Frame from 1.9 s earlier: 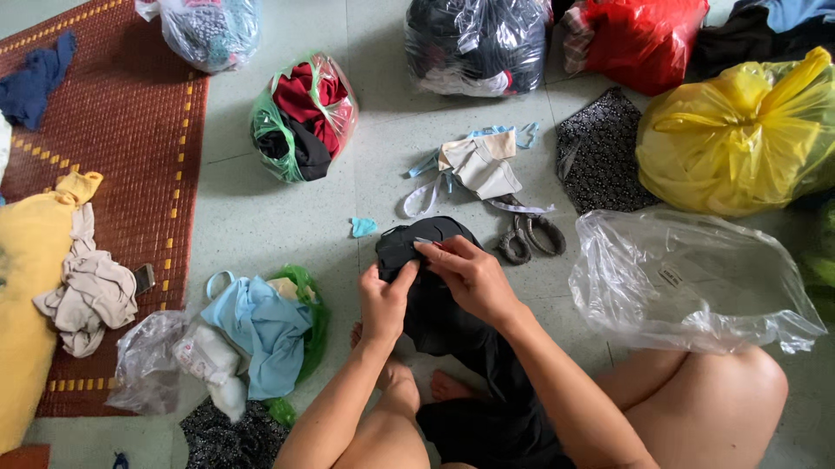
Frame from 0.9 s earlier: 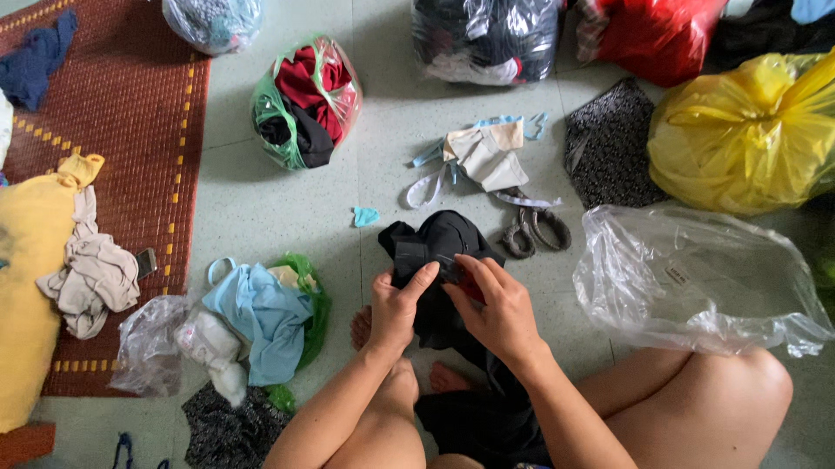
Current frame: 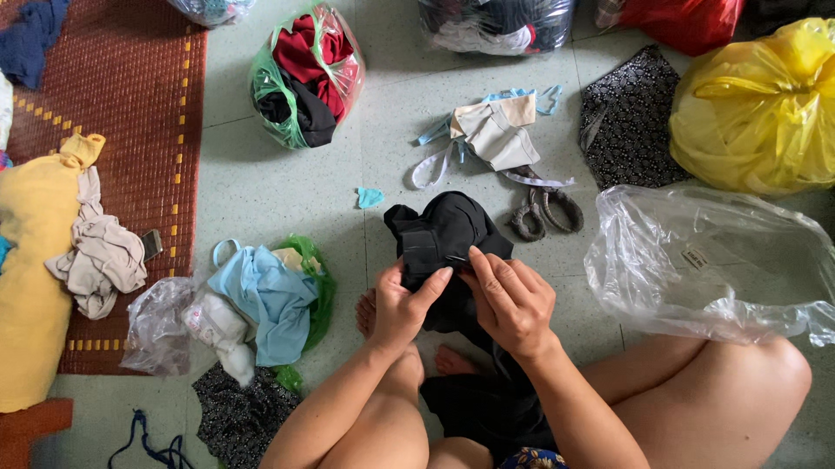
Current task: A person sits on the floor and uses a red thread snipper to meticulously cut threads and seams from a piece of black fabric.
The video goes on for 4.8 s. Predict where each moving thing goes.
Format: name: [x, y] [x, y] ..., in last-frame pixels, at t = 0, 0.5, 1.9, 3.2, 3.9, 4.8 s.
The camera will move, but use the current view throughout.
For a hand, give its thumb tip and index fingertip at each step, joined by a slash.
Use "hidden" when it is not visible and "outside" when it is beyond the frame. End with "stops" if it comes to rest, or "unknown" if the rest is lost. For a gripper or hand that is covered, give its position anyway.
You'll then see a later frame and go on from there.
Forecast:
red thread snipper: [465, 264] [514, 277] [448, 263] [569, 287] [481, 241] [456, 270]
left hand: [453, 271]/[447, 270] [441, 265]/[433, 272] [425, 250]/[424, 261] [434, 268]/[423, 265] [446, 269]/[435, 270] [442, 283]/[429, 275]
right hand: [470, 274]/[469, 258] [473, 281]/[476, 256] [444, 278]/[452, 262] [556, 249]/[548, 251] [457, 256]/[480, 248] [455, 286]/[458, 266]

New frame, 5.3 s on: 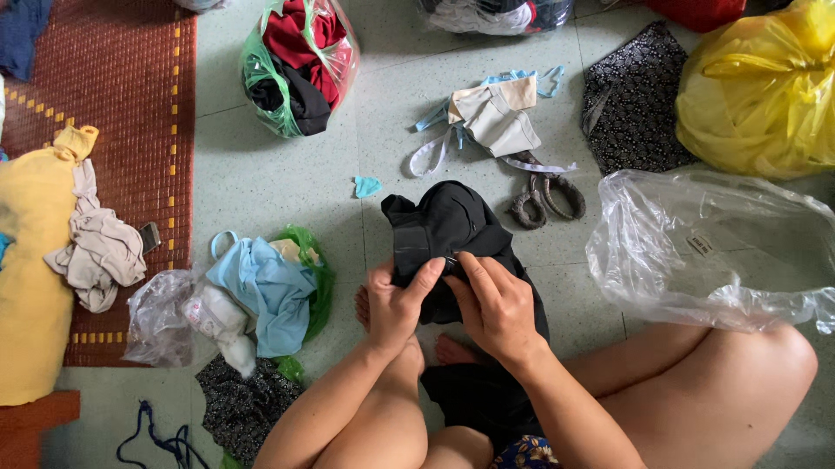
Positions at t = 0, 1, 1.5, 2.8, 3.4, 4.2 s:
black fabric garment: [449, 280] [450, 280] [457, 280] [462, 282] [457, 290] [453, 300]
red thread snipper: [458, 261] [456, 259] hidden [529, 204] [476, 252] [469, 271]
left hand: [446, 268]/[436, 282] [441, 267]/[436, 264] [449, 271]/[445, 268] [441, 273]/[444, 245] [435, 264]/[441, 258] [440, 269]/[444, 261]
right hand: [454, 280]/[457, 258] [459, 268]/[459, 248] [498, 255]/[493, 243] [515, 234]/[525, 222] [465, 263]/[464, 239] [454, 283]/[456, 249]

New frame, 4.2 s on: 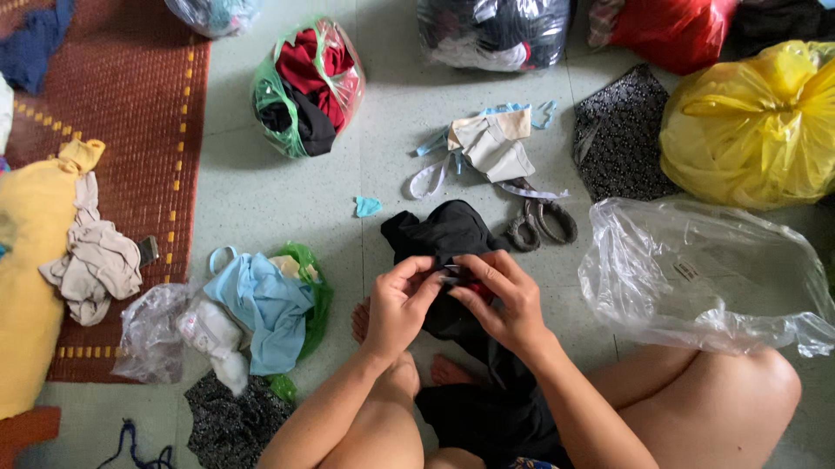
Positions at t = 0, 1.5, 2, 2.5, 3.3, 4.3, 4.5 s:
red thread snipper: [470, 283] [464, 277] hidden hidden [467, 284] [446, 279] [447, 280]
right hand: [456, 294]/[459, 261] [457, 289]/[461, 265] [449, 285]/[450, 261] [491, 268]/[477, 244] [469, 299]/[465, 273] [447, 291]/[442, 263] [446, 282]/[443, 257]

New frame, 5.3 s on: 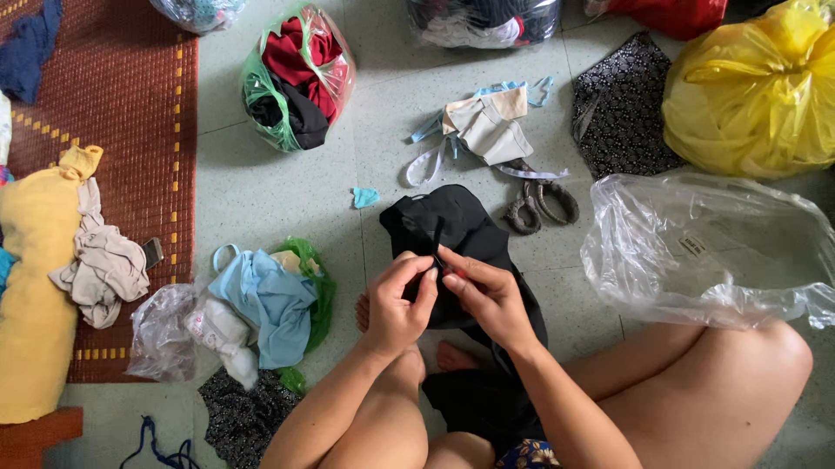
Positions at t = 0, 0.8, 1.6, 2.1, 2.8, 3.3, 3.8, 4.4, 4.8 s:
red thread snipper: [447, 271] [479, 299] [446, 271] [445, 270] [459, 270] [446, 272] [454, 294] [460, 275] [453, 294]

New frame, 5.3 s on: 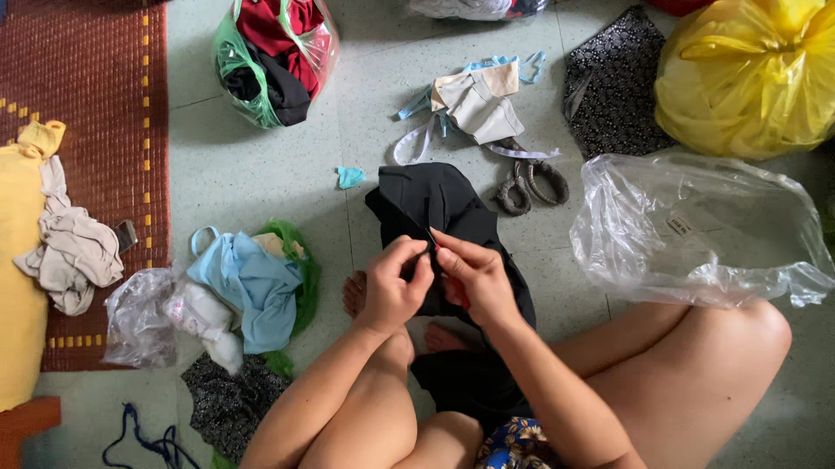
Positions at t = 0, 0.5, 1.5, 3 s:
red thread snipper: [450, 281] [454, 258] [434, 252] [423, 243]
left hand: [428, 260]/[430, 254] [428, 256]/[429, 252] [420, 258]/[421, 251] [409, 251]/[414, 249]
right hand: [441, 259]/[436, 240] [443, 273]/[437, 242] [430, 260]/[429, 240] [420, 256]/[418, 237]

